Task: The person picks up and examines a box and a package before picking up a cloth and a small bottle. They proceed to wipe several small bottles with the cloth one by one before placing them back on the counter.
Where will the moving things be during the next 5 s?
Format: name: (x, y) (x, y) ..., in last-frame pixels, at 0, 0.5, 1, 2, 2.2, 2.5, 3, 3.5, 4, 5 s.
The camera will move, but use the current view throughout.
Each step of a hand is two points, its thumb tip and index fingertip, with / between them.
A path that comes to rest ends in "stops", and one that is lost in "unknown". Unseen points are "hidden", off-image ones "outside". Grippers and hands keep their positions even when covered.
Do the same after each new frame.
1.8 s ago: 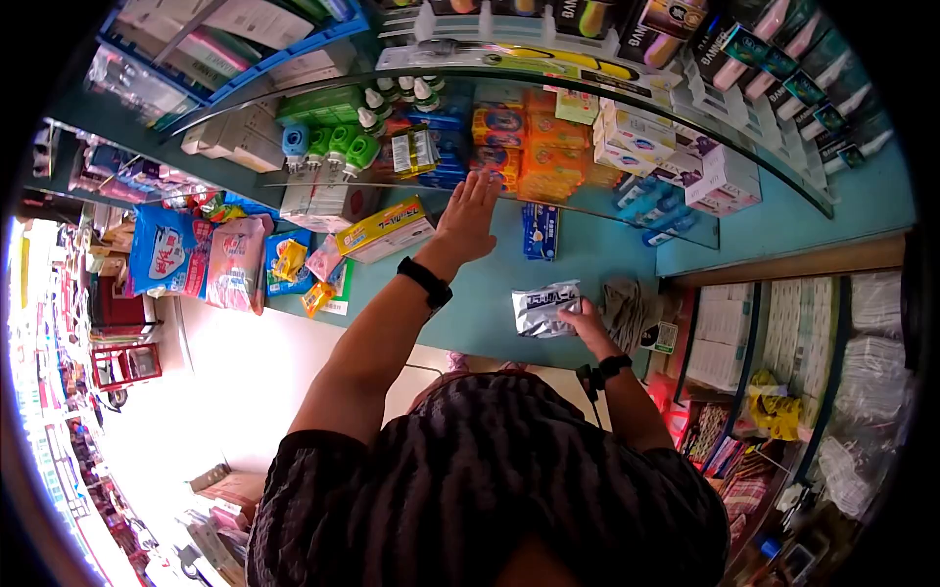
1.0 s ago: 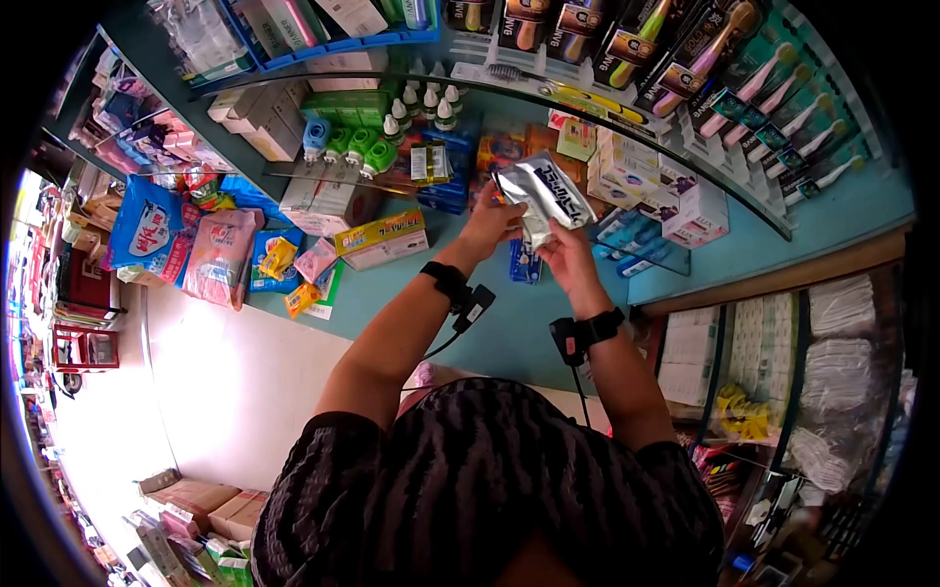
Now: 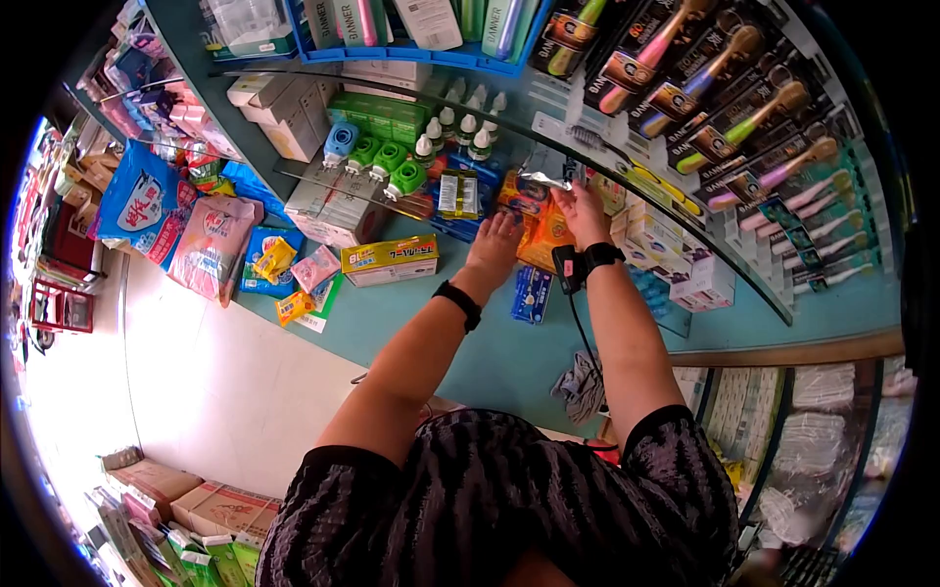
stack of blue boxes: (532, 293) (532, 293) (532, 293) (532, 293) (532, 293) (533, 291) (515, 285) (520, 326) (577, 236) (582, 245)
right hand: (573, 180)/(574, 179) (566, 180)/(586, 161) (564, 177)/(572, 167) (567, 317)/(564, 316) (552, 312)/(557, 318) (526, 294)/(537, 305) (507, 292)/(534, 280) (523, 341)/(516, 325) (582, 270)/(602, 220) (605, 263)/(610, 243)

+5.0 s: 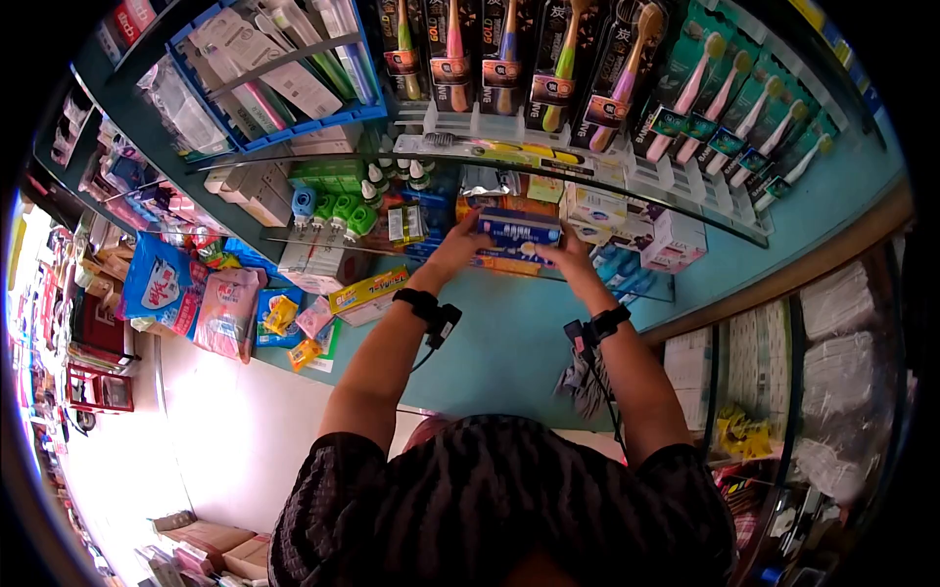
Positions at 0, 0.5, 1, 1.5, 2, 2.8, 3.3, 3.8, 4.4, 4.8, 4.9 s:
stack of blue boxes: (517, 235) (516, 216) (523, 206) stops
bunch of yellow sachets with white labels: (405, 223) (405, 223) (405, 223) (405, 223) (405, 223) (406, 215) (418, 225) (452, 238) (471, 255) (479, 258) (485, 260)
left hand: (491, 241)/(483, 213) (494, 213)/(491, 213) (504, 203)/(497, 205) (503, 199)/(493, 204) (437, 228)/(426, 207) (402, 233)/(390, 213) (401, 234)/(396, 209) (430, 239)/(434, 223) (452, 263)/(450, 233) (463, 268)/(463, 236) (468, 265)/(468, 237)
right hand: (538, 245)/(544, 226) (541, 234)/(543, 224) (539, 225)/(548, 213) (534, 236)/(551, 208) (525, 258)/(528, 253) (406, 219)/(428, 222) (431, 235)/(435, 219) (480, 250)/(479, 227) (490, 253)/(494, 243) (493, 259)/(494, 251) (500, 260)/(500, 252)

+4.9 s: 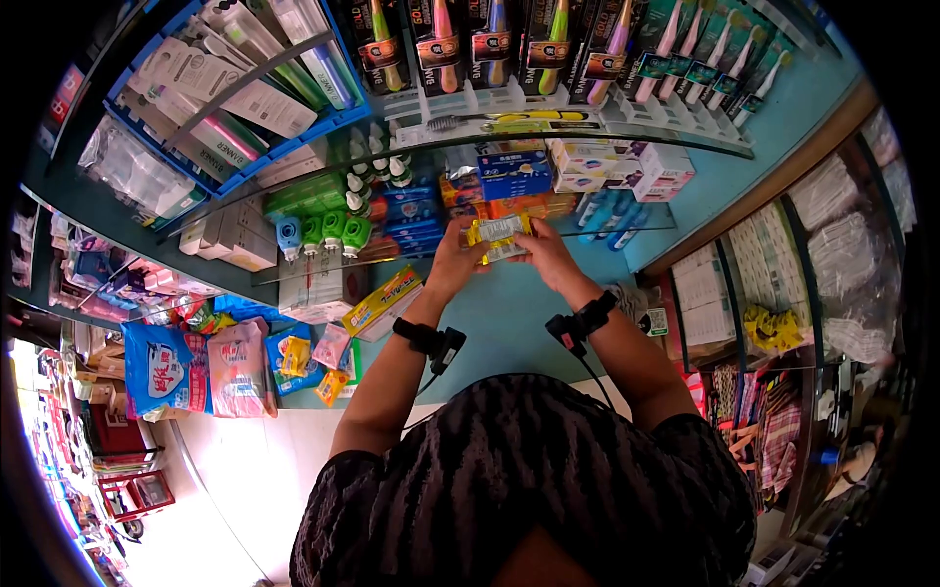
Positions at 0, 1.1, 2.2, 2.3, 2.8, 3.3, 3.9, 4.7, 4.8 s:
left hand: (487, 246)/(476, 218) (446, 148)/(449, 150) (449, 152)/(454, 154) (449, 152)/(453, 153) (458, 149)/(460, 147) (465, 166)/(462, 158) (429, 262)/(414, 235) (422, 266)/(412, 233) (422, 265)/(412, 233)
right hand: (516, 232)/(512, 223) (542, 217)/(544, 198) (542, 216)/(544, 199) (542, 218)/(543, 200) (541, 217)/(544, 200) (540, 218)/(542, 199) (539, 219)/(539, 201) (537, 230)/(539, 212) (537, 231)/(538, 213)

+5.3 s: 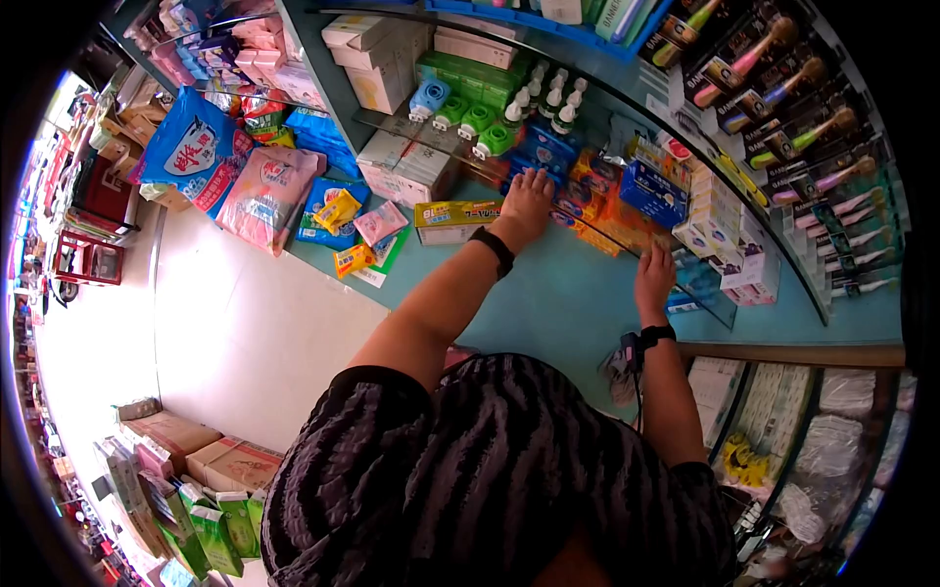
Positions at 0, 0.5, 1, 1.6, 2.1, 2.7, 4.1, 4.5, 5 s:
grey cloth: (620, 373) (620, 373) (617, 361) (578, 337) (577, 322) (568, 286) (543, 323) stops
large yellow, blue and black printed box: (454, 222) (454, 222) (454, 222) (454, 222) (454, 222) (454, 222) (503, 264) (588, 243) (618, 245)
left hand: (542, 208)/(549, 177) (542, 218)/(553, 178) (537, 218)/(553, 179) (543, 220)/(559, 181) (543, 217)/(558, 181) (529, 205)/(557, 178) (491, 259)/(502, 230) (536, 205)/(533, 162) (588, 240)/(592, 212)
right hand: (646, 254)/(656, 239) (681, 315)/(681, 312) (634, 373)/(646, 369) (584, 334)/(591, 324) (631, 315)/(632, 307) (564, 272)/(585, 260) (548, 286)/(566, 255) (614, 282)/(636, 258) (590, 331)/(618, 307)

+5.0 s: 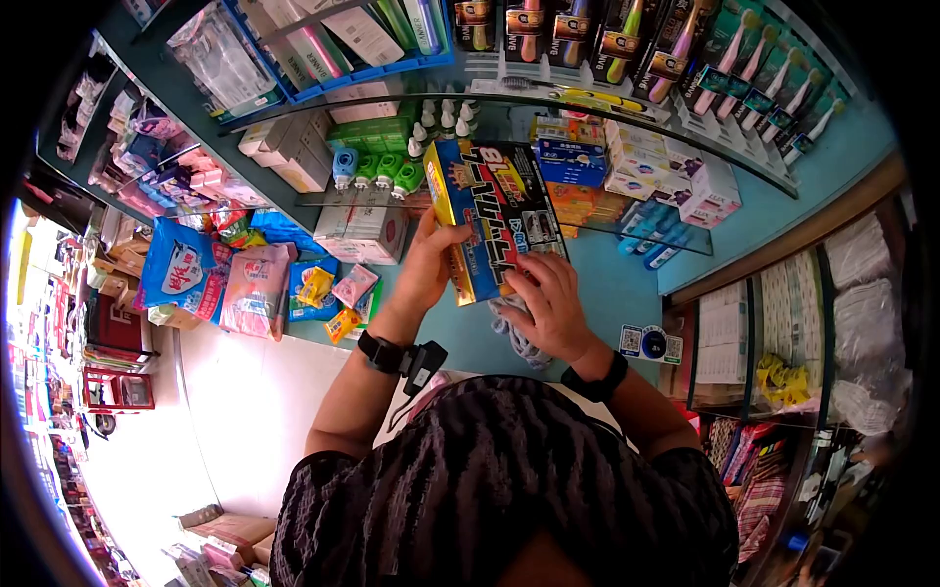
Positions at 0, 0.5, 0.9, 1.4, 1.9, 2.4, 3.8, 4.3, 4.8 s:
large yellow, blue and black printed box: (496, 219) (515, 222) (523, 222) (510, 199) (493, 186) (519, 205) (629, 198) (618, 186) (622, 179)
left hand: (463, 226)/(469, 202) (458, 235)/(480, 197) (459, 226)/(473, 200) (428, 218)/(440, 176) (419, 213)/(436, 157) (457, 193)/(473, 149) (534, 124)/(522, 127) (515, 124)/(502, 124) (498, 110)/(489, 101)
right hand: (513, 306)/(515, 272) (560, 270)/(589, 237) (544, 263)/(551, 245) (517, 248)/(526, 231) (562, 213)/(598, 177) (565, 213)/(562, 167) (673, 231)/(690, 200) (659, 206)/(675, 177) (659, 204)/(678, 176)

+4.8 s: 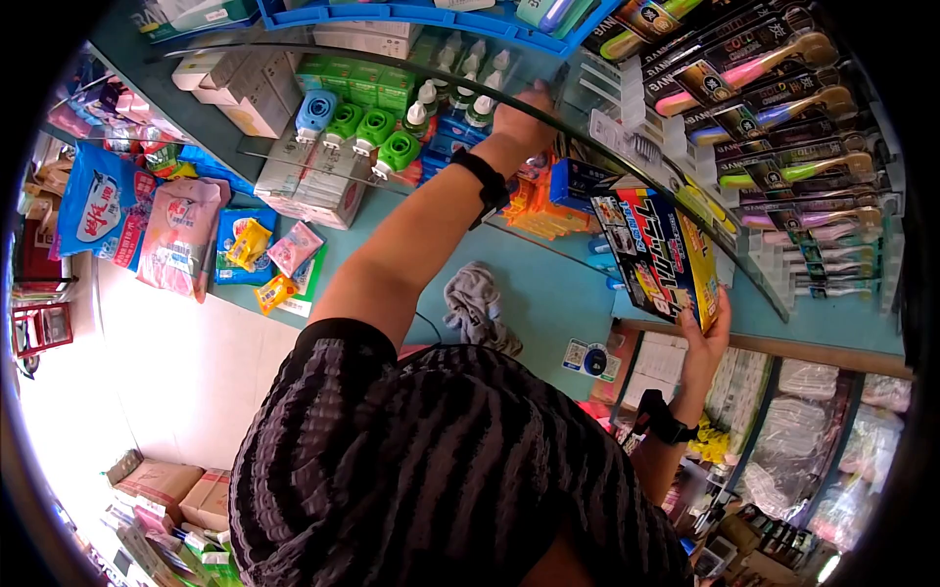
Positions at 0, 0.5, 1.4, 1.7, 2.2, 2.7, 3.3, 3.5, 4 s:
silver foil pouch: (555, 91) (518, 163) (493, 179) stops
large yellow, blue and black printed box: (658, 257) (646, 214) (569, 95) (569, 91) hidden hidden hidden hidden hidden
left hand: (549, 109)/(538, 89) (516, 147)/(496, 138) (472, 180)/(455, 152) stops
right hand: (689, 311)/(714, 286) (676, 259)/(707, 238) (631, 141)/(650, 122) (631, 121)/(646, 108) unknown

